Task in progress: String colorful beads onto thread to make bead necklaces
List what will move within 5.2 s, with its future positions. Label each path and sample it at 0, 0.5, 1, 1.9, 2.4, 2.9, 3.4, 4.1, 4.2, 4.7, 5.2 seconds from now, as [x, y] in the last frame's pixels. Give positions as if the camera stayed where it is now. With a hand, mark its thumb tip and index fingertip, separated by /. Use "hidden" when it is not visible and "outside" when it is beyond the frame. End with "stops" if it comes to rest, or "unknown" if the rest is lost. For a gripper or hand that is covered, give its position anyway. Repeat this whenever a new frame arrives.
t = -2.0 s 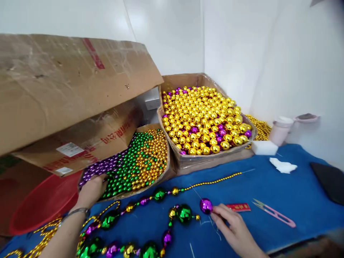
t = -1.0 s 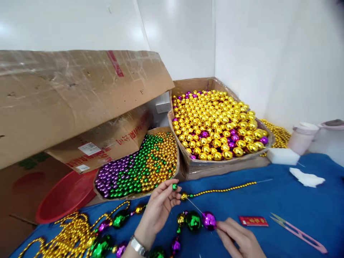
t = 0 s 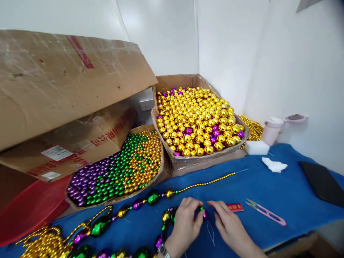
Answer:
green, purple and gold bead necklace: [167, 216] [170, 216] [170, 212] [179, 202] [182, 211] [177, 211] [173, 219] [169, 224] [167, 225] outside [165, 233]
small green bead: [202, 209] hidden hidden [196, 211] [182, 219] [181, 224] [182, 221] [186, 215] hidden hidden hidden
large purple bead: [204, 214] hidden hidden [194, 209] [186, 215] [184, 219] [184, 218] [187, 214] [186, 209] hidden hidden
long thin beading needle: [207, 206] [221, 192] [241, 192] [281, 192] stops
left hand: [203, 210]/[207, 208] [209, 205]/[213, 215] [208, 204]/[208, 214] [195, 180]/[197, 189] [193, 181]/[193, 191] [183, 185]/[185, 193] [196, 194]/[196, 204] [192, 180]/[191, 190] [192, 177]/[190, 188] [190, 193]/[190, 203] [198, 199]/[202, 204]
right hand: [216, 214]/[207, 204] [223, 190]/[222, 192] [260, 167]/[259, 170] [236, 173]/[235, 169] [222, 194]/[210, 174] [204, 189]/[192, 182] [190, 186]/[177, 180] [186, 149]/[184, 160] [181, 141]/[183, 153] [165, 98]/[173, 114] [140, 196]/[149, 189]

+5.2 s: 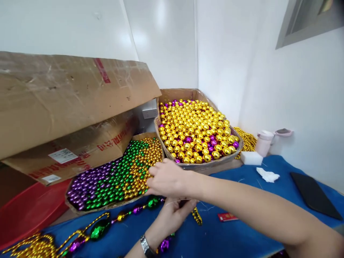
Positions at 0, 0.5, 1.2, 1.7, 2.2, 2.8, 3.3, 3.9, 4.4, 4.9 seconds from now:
green, purple and gold bead necklace: [169, 229] [173, 226] [174, 225] [176, 224] [179, 225] [177, 225] [175, 224] [178, 223] [170, 219] [129, 219]
large purple bead: hidden hidden hidden hidden hidden [173, 207] [173, 211] [176, 216] [171, 199] [137, 165]
left hand: [198, 201]/[201, 207] [186, 195]/[188, 203] [183, 206]/[197, 195] [184, 199]/[185, 191] [183, 206]/[193, 197] [166, 207]/[165, 215] [156, 201]/[156, 214] [158, 209]/[158, 225] [164, 185]/[170, 192] [120, 128]/[120, 140]
right hand: [146, 197]/[154, 191] [192, 199]/[193, 204] [186, 203]/[183, 217] [192, 219]/[194, 227] [184, 213]/[180, 222] [189, 208]/[190, 219] [195, 204]/[192, 210] [192, 185]/[195, 194] [182, 190]/[185, 195] [149, 141]/[161, 143]

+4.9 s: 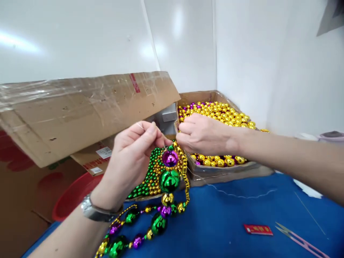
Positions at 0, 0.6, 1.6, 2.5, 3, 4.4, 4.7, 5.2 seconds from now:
green, purple and gold bead necklace: [167, 201] [177, 216] [167, 199] [209, 214] [212, 213] [207, 211] [207, 214] [211, 215]
large purple bead: [170, 158] [178, 189] [166, 154] [207, 191] [209, 193] [210, 196] [210, 194] hidden
left hand: [158, 127]/[160, 136] [166, 168]/[165, 183] [157, 129]/[156, 141] [204, 169]/[204, 182] [196, 165]/[196, 172] [209, 181]/[207, 192] [209, 183]/[208, 192] [210, 190]/[212, 202]
right hand: [177, 138]/[186, 141] [186, 175]/[193, 176] [177, 141]/[190, 143] [211, 186]/[218, 186] [216, 190]/[211, 175] [213, 188]/[211, 190] [215, 185]/[216, 193] [215, 190]/[219, 198]

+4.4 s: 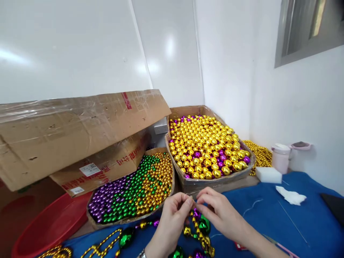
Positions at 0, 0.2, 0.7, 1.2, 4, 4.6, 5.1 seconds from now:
green, purple and gold bead necklace: [193, 231] [194, 234] [199, 235] [196, 239] [162, 244] [151, 257] outside
large purple bead: [197, 214] [197, 212] hidden hidden hidden [158, 236] [158, 243]
left hand: [195, 197]/[194, 210] [196, 199]/[195, 209] [198, 207]/[199, 221] [196, 207]/[200, 219] [163, 224]/[164, 234] [152, 235]/[156, 243] [155, 234]/[159, 237]
right hand: [200, 204]/[198, 207] [202, 201]/[203, 210] [202, 206]/[207, 215] [202, 227]/[210, 244] [177, 238]/[174, 238] [170, 216]/[168, 226] [165, 222]/[166, 230]

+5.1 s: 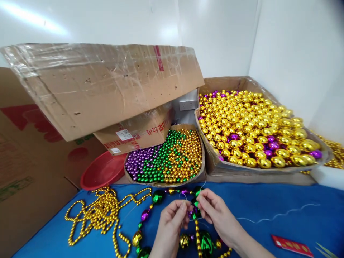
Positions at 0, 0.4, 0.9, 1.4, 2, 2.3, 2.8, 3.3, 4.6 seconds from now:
green, purple and gold bead necklace: [188, 226] [192, 225] [190, 225] [184, 235] [184, 233] [186, 232] [187, 235] [186, 236] [183, 232]
large purple bead: [191, 213] [193, 213] [193, 215] [182, 212] [185, 214] [189, 212] [188, 221] [187, 218] hidden
left hand: [188, 204]/[191, 208] [190, 208]/[191, 205] [188, 213]/[190, 217] [175, 226]/[185, 213] [163, 217]/[165, 229] [167, 213]/[169, 220] [172, 220]/[172, 232] [184, 215]/[187, 220] [180, 218]/[182, 227]
right hand: [199, 197]/[198, 203] [196, 198]/[196, 209] [193, 197]/[192, 205] [192, 222]/[190, 232] [201, 211]/[204, 218] [210, 195]/[207, 204] [209, 204]/[213, 214] [187, 209]/[184, 214] [177, 228]/[180, 237]

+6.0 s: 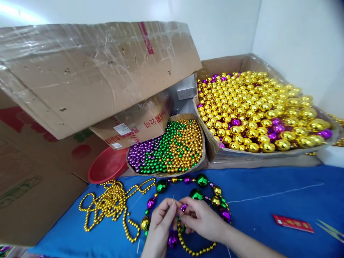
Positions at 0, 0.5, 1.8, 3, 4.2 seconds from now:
green, purple and gold bead necklace: [185, 216] [185, 219] [187, 217] [222, 203] [223, 203]
large purple bead: [184, 209] [185, 203] [192, 204] hidden hidden
left hand: [177, 203]/[180, 209] [173, 201]/[177, 205] [176, 204]/[179, 215] [220, 207]/[230, 199] [218, 202]/[221, 190]
right hand: [181, 216]/[176, 212] [184, 212]/[186, 217] [199, 208]/[201, 208] [236, 156]/[229, 167] [335, 234]/[321, 222]

